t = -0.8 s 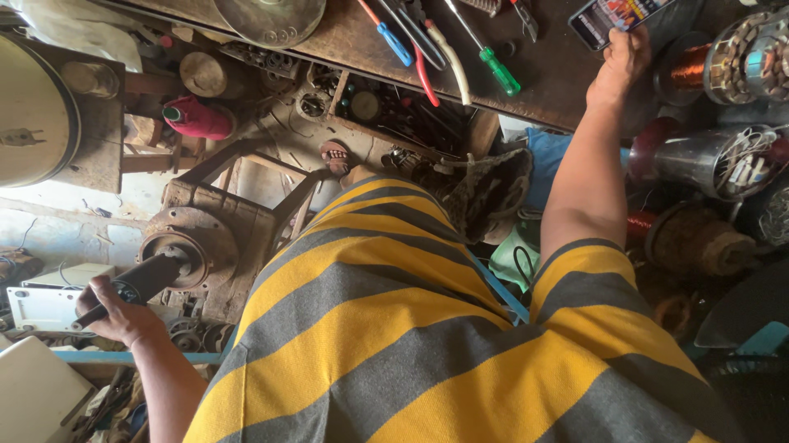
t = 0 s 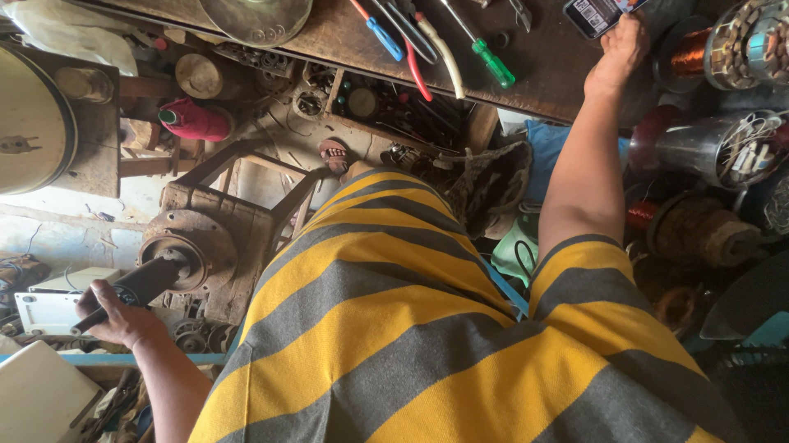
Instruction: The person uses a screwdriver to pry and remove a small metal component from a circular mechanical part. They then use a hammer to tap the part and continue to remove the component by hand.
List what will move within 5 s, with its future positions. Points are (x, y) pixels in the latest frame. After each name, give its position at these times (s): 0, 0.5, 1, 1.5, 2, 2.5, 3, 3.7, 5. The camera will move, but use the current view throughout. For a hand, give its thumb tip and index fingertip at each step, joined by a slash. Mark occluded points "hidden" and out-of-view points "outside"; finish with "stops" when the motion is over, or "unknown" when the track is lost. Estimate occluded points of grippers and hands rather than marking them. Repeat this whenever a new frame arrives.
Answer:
green-handled screwdriver: (478, 47) (478, 47) (478, 47) (478, 47) (478, 47) (479, 38) (150, 192) (63, 278) hidden
dark cylindrical motor rotor with shaft: (138, 287) (137, 287) (137, 287) (140, 285) (147, 281) (151, 265) (147, 277) (154, 293) (158, 301)
left hand: (88, 280)/(94, 284) (90, 282)/(95, 286) (91, 279)/(92, 284) (92, 273)/(93, 283) (103, 268)/(98, 275) (132, 256)/(113, 265) (174, 275)/(129, 260) (192, 295)/(150, 284) (175, 282)/(131, 281)
right hand: (635, 0)/outside (618, 9)/outside outside outside outside (503, 62)/(516, 50) (263, 123)/(246, 113) (130, 262)/(90, 263) (115, 307)/(112, 299)

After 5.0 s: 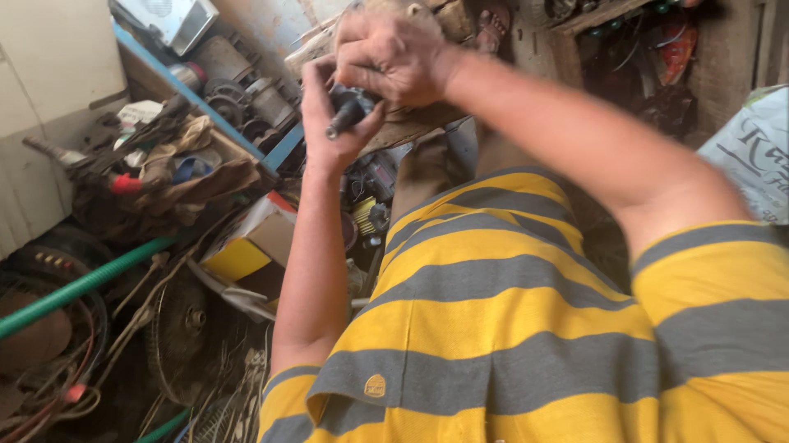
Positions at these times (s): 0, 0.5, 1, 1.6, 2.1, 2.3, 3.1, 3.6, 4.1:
green-handled screwdriver: hidden hidden hidden (353, 76) (363, 71) (369, 70) (574, 103) outside outside
dark cylindrical motor rotor with shaft: (351, 108) (331, 93) (331, 105) (321, 99) (317, 94) (323, 96) (374, 125) (367, 76) (362, 68)
left hand: (380, 104)/(339, 61) (371, 98)/(348, 63) (362, 110)/(318, 56) (355, 102)/(313, 52) (352, 102)/(309, 61) (348, 107)/(309, 67) (403, 196)/(380, 153) (388, 101)/(364, 70) (373, 79)/(354, 58)
right hand: (340, 90)/(338, 75) (313, 55)/(305, 40) (331, 96)/(326, 73) (335, 99)/(328, 77) (345, 89)/(338, 64) (354, 88)/(347, 63) (590, 142)/(613, 135) outside outside

